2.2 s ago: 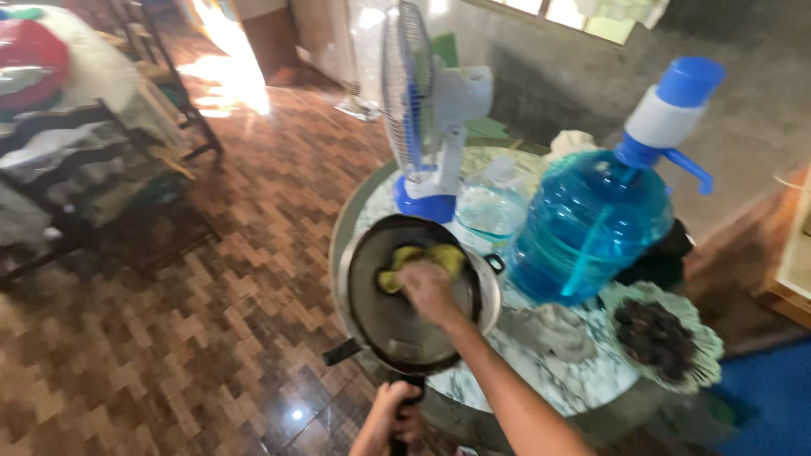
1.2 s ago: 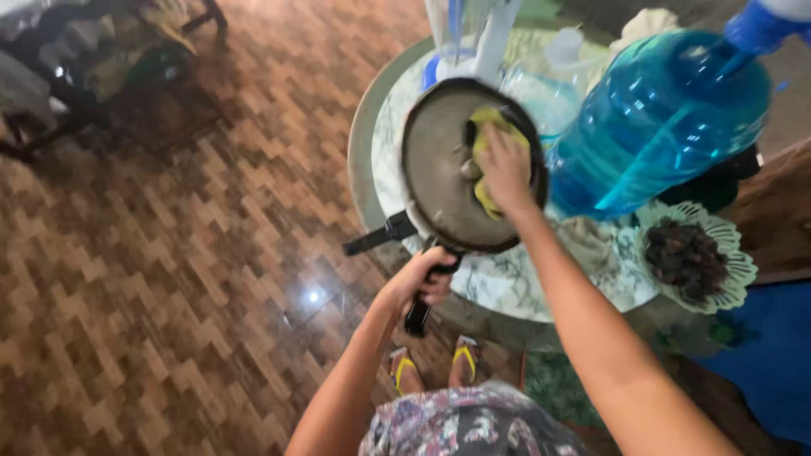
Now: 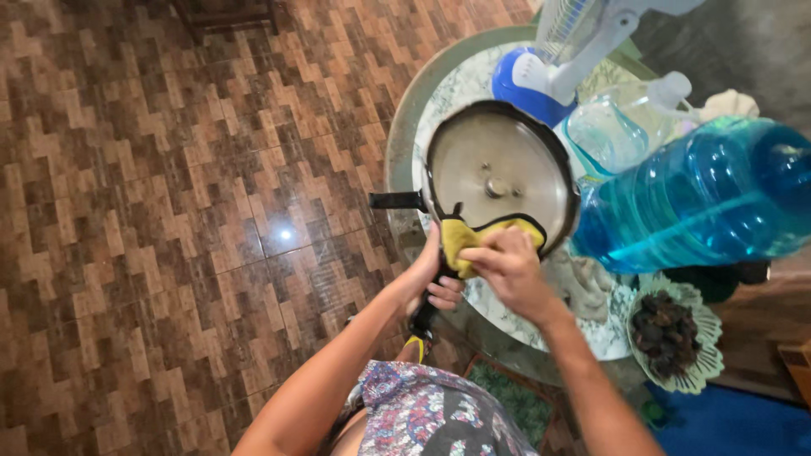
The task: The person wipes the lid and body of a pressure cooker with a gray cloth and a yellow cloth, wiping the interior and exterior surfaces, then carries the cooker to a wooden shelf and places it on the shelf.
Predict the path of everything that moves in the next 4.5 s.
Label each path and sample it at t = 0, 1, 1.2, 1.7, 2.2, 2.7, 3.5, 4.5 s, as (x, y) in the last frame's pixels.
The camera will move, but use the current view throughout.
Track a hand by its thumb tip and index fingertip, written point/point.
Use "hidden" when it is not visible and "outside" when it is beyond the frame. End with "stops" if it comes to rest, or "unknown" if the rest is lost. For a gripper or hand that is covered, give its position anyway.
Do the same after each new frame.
pressure cooker lid with black handle: (499, 182) (468, 150) (470, 135) (543, 138) (558, 141) (579, 137) (634, 197) (712, 402)
yellow and gray cloth: (485, 241) (464, 157) (446, 184) (552, 141) (450, 216) (520, 202) (498, 258) outside
left hand: (433, 224)/(450, 271) (440, 209)/(439, 256) (430, 207)/(432, 251) (435, 208)/(431, 255) (428, 216)/(427, 261) (419, 227)/(421, 272) (429, 242)/(411, 288) (513, 347)/(484, 381)
right hand: (478, 262)/(466, 251) (452, 176)/(453, 153) (451, 206)/(443, 192) (524, 136)/(518, 126) (448, 196)/(435, 165) (518, 199)/(514, 188) (505, 264)/(498, 256) (589, 423)/(596, 416)

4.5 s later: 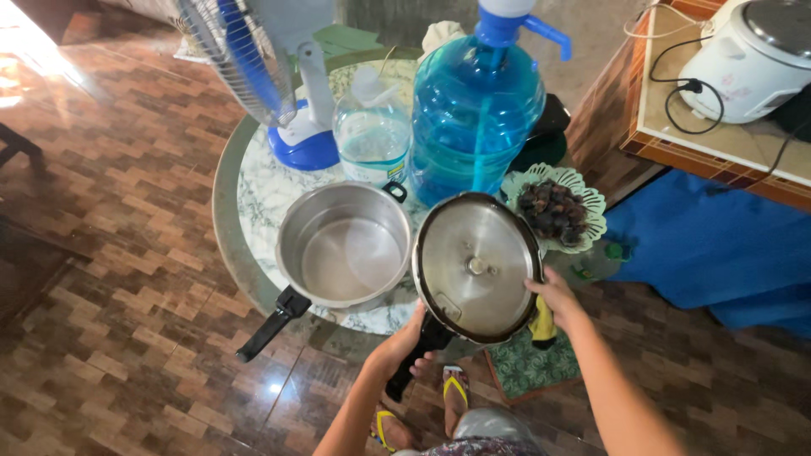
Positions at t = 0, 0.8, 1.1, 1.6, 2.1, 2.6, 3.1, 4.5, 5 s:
pressure cooker lid with black handle: (478, 267) (443, 277) (427, 286) stops
steel pressure cooker pot: (346, 247) (346, 247) (346, 247) (304, 260) (365, 243) (362, 250) (356, 253) (359, 253) (379, 259)
yellow and gray cloth: (542, 322) (498, 324) (501, 315) (433, 250) (406, 312) (366, 260) (402, 249) (357, 316) (352, 223)
left hand: (421, 303)/(429, 349) (395, 329)/(384, 324) (364, 336)/(359, 335) (267, 303)/(238, 304) (347, 313)/(316, 292) (346, 312)/(318, 284) (339, 313)/(320, 292) (338, 316)/(329, 297) (356, 322)/(343, 306)
right hand: (525, 281)/(526, 268) (483, 283)/(489, 275) (484, 276)/(501, 262) (439, 220)/(439, 214) (360, 292)/(378, 305) (355, 271)/(353, 267) (400, 250)/(396, 243) (381, 312)/(380, 310) (336, 286)/(332, 296)

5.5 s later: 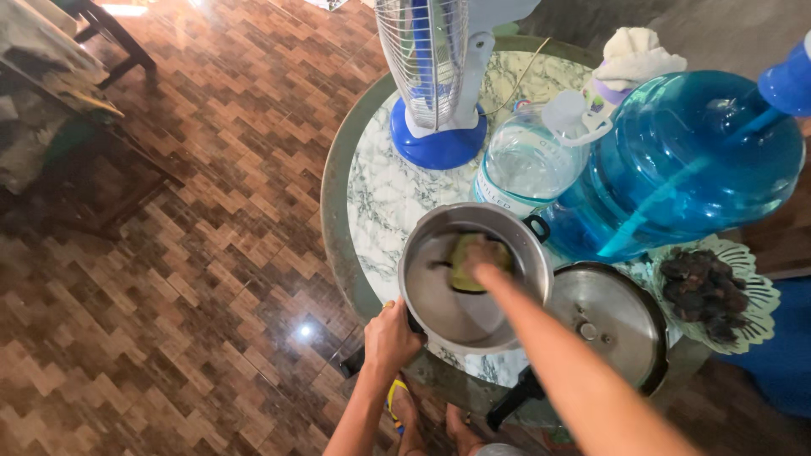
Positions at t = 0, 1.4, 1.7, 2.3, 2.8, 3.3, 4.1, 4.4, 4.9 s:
steel pressure cooker pot: (474, 276) (432, 277) (413, 298) (411, 291) (401, 293) (390, 287) (386, 285) (376, 294) (381, 295)
yellow and gray cloth: (474, 261) (527, 261) (525, 264) (396, 323) (416, 285) (413, 238) (405, 225) (376, 279) (377, 274)
left hand: (422, 332)/(409, 303) (437, 350)/(421, 342) (428, 348)/(402, 349) (360, 276)/(357, 274) (326, 261)/(347, 270) (304, 257)/(342, 263) (323, 258)/(339, 287) (329, 265)/(331, 278) (329, 280)/(328, 292)
right hand: (457, 254)/(464, 234) (562, 246)/(542, 239) (561, 248)/(546, 240) (388, 340)/(381, 323) (387, 278)/(408, 232) (383, 255)/(406, 215) (392, 227)/(402, 205) (366, 312)/(375, 245) (361, 291)/(377, 230)

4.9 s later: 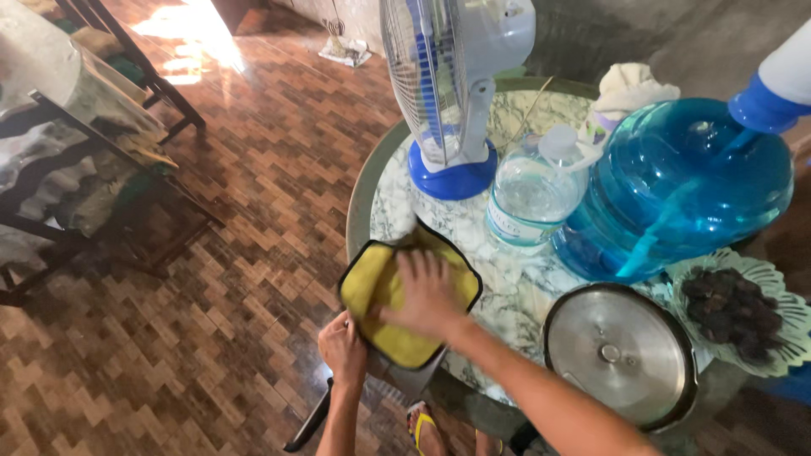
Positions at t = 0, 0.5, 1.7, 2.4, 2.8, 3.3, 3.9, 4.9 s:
steel pressure cooker pot: (408, 319) (409, 334) (397, 356) (402, 359) (402, 358) (390, 363) (391, 366) (398, 379)
yellow and gray cloth: (405, 299) (412, 294) (440, 289) (456, 281) (469, 278) (434, 331) (415, 352) (417, 380)
left hand: (360, 302)/(358, 313) (352, 301)/(352, 315) (371, 300)/(358, 326) (382, 318)/(360, 341) (386, 326)/(360, 348) (377, 321)/(353, 346) (373, 297)/(361, 324) (393, 313)/(380, 328)
right hand: (389, 314)/(408, 256) (406, 316)/(425, 261) (427, 295)/(419, 298) (450, 268)/(439, 271) (467, 263)/(458, 247) (427, 321)/(433, 318) (403, 337)/(421, 310) (405, 311)/(428, 308)

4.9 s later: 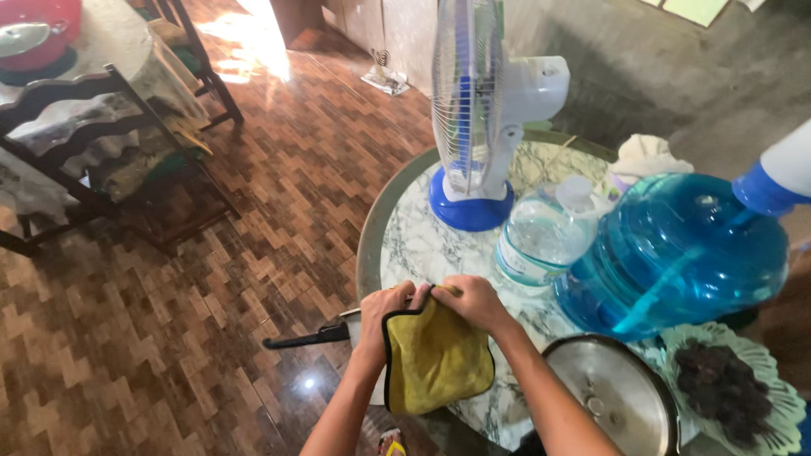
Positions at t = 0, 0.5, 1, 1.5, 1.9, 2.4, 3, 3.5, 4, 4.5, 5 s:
steel pressure cooker pot: (418, 351) (399, 358) (419, 347) (431, 335) (435, 336) (431, 331) (429, 334) (428, 338) (425, 331) (424, 330) (422, 316)
yellow and gray cloth: (433, 356) (409, 361) (413, 344) (335, 334) (361, 310) (382, 264) (263, 303) (319, 302) (361, 297) (367, 272) (359, 267)
left hand: (424, 289)/(409, 302) (420, 343)/(374, 318) (407, 322)/(379, 288) (291, 328)/(309, 320) (326, 300)/(353, 287) (376, 249)/(343, 253) (293, 310)/(270, 318) (326, 305)/(312, 306) (372, 294)/(368, 293) (378, 278)/(379, 273) (371, 252)/(373, 264)
right hand: (432, 292)/(452, 294) (428, 306)/(447, 315) (457, 279)/(438, 292) (426, 282)/(429, 303) (426, 280)/(446, 300) (423, 285)/(445, 301) (424, 284)/(434, 292) (417, 289)/(434, 303) (420, 291)/(432, 300) (417, 291)/(431, 298) (412, 272)/(435, 282)

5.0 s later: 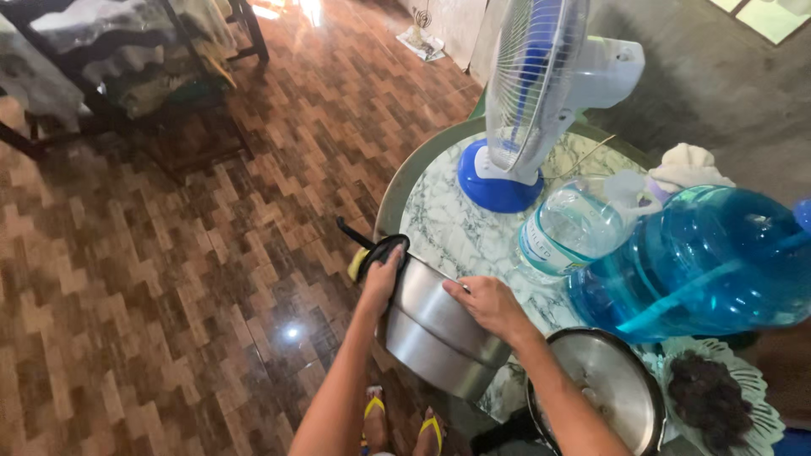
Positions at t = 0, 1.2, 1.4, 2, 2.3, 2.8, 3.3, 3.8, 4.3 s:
steel pressure cooker pot: (446, 329) (448, 332) (450, 331) (456, 337) (457, 335) (447, 348) (458, 343) stops
yellow and gray cloth: (379, 260) (370, 255) (359, 241) (369, 243) (368, 254) (364, 274) (379, 283) (385, 268) (390, 256)
left hand: (395, 248)/(393, 260) (353, 231)/(371, 247) (349, 235)/(362, 240) (327, 228)/(357, 223) (372, 248)/(375, 247) (379, 266)/(379, 268) (403, 275)/(402, 288) (410, 265)/(405, 273) (412, 260)/(409, 261)
right hand: (446, 284)/(464, 298) (458, 289)/(470, 300) (455, 286)/(470, 299) (461, 293)/(472, 308) (458, 288)/(473, 304) (448, 299)/(470, 318) (458, 294)/(476, 311) (456, 292)/(472, 310) (460, 293)/(468, 309)

